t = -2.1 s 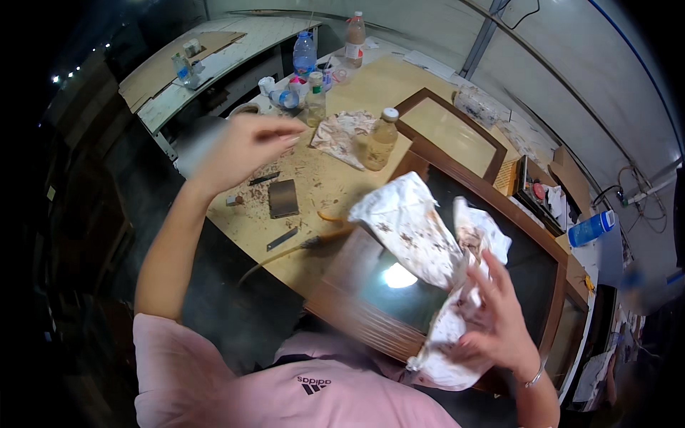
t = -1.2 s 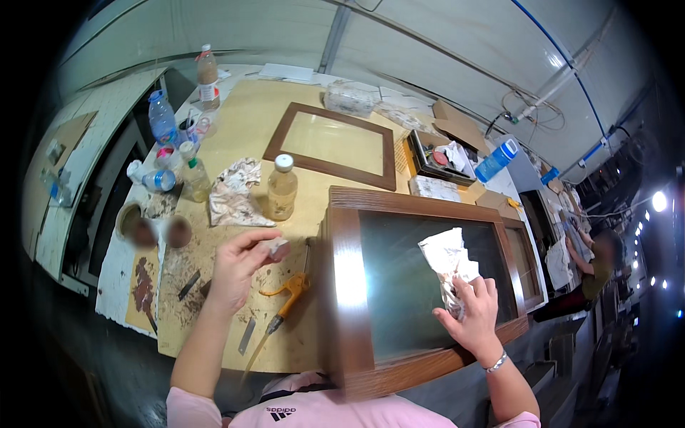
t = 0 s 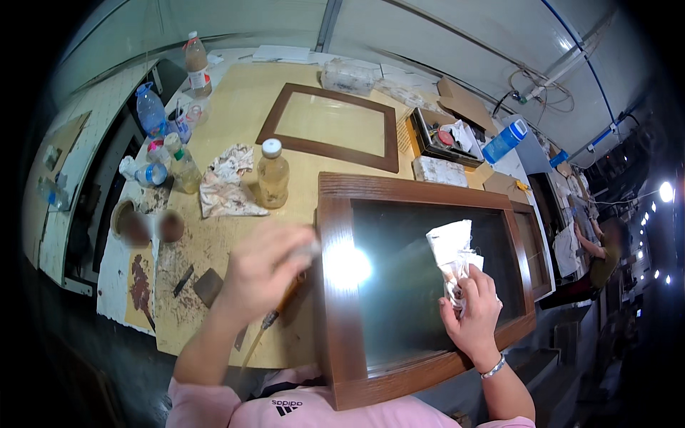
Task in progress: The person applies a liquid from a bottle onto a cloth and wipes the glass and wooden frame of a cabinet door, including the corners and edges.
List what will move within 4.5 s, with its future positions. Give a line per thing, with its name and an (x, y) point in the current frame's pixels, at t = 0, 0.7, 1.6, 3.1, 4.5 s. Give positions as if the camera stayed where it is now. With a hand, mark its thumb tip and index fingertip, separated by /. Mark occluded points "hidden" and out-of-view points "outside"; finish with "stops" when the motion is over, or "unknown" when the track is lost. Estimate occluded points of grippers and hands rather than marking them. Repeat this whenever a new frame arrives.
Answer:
stained white cloth: (456, 260) (454, 257) (371, 369) (364, 264) (516, 279)
small sandpaper piece: (307, 250) (331, 351) (182, 343) hidden hidden
large wood-framed glass cabinet door: (428, 278) (428, 278) (428, 278) (447, 283) (471, 265)
left hand: (304, 253)/(310, 234) (320, 361)/(328, 349) (170, 347)/(168, 330) (349, 287)/(363, 245) (501, 300)/(519, 292)
right hand: (443, 302)/(461, 285) (446, 293)/(460, 277) (340, 402)/(339, 393) (394, 378)/(407, 348) (520, 321)/(519, 302)

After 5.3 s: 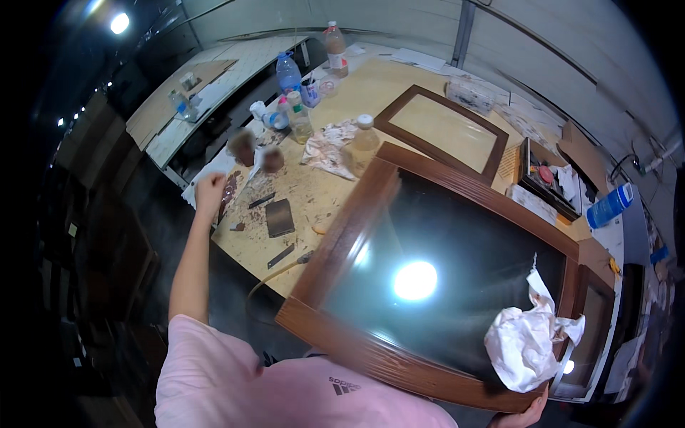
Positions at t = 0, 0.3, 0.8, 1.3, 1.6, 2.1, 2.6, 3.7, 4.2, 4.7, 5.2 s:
stained white cloth: (528, 340) (528, 340) (528, 340) (509, 370) (513, 379) (519, 378) (536, 380) outside outside (545, 355) (542, 324)
small sandpaper piece: (239, 227) (239, 227) (383, 137) (574, 268) (576, 267) (568, 306) (605, 261) hidden (509, 379) (429, 210) (420, 207)
large wood-framed glass cabinet door: (447, 273) (460, 275) (462, 281) (482, 289) (482, 289) (482, 289) (482, 289) (482, 289) (482, 289) (453, 273) (462, 285)
left hand: (224, 179)/(223, 177) (242, 225)/(241, 213) (347, 145)/(358, 120) (553, 264)/(562, 251) (556, 266)/(566, 252) (555, 307)/(568, 300) (577, 245)/(585, 237) outside/(525, 427) (513, 387)/(527, 373) (375, 184)/(381, 170) (389, 199)/(395, 186)
right hand: (541, 397)/(545, 378) (547, 404)/(552, 386) (544, 391)/(569, 372) (485, 388)/(503, 383) (490, 406)/(510, 386) (496, 410)/(517, 393) (524, 407)/(528, 402) outside outside (533, 362)/(539, 355) (543, 324)/(551, 321)

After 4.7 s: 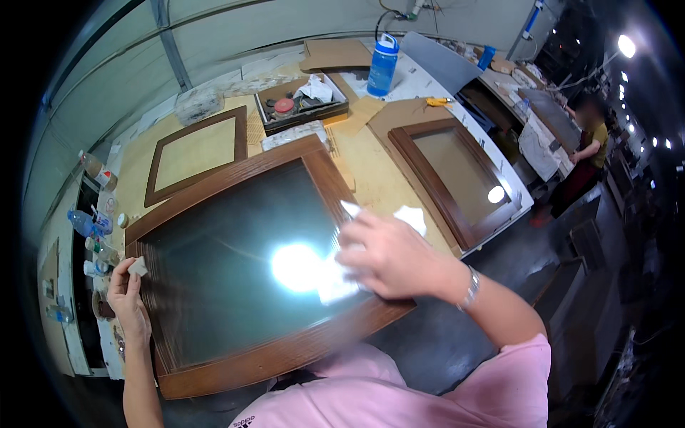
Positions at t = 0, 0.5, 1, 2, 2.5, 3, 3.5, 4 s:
stained white cloth: (364, 251) (348, 228) (330, 143) (348, 213) (167, 205) (254, 210) (261, 217) (238, 230)
small sandpaper piece: (137, 267) (147, 268) (153, 263) hidden hidden hidden hidden hidden
large wood-framed glass cabinet door: (255, 262) (254, 268) (246, 269) (219, 274) (247, 264) (252, 270) (264, 261) (264, 261)
left hand: (134, 272)/(132, 258) (145, 272)/(144, 260) (151, 269)/(148, 255) (119, 327)/(116, 314) (166, 227)/(162, 203) (249, 237)/(244, 198) (249, 247)/(245, 218) (232, 260)/(221, 233)
right hand: (354, 269)/(350, 260) (336, 229)/(342, 220) (319, 136)/(319, 133) (295, 231)/(297, 214) (350, 249)/(380, 214) (359, 250)/(378, 224) (385, 210)/(387, 218) (338, 170)/(338, 171)

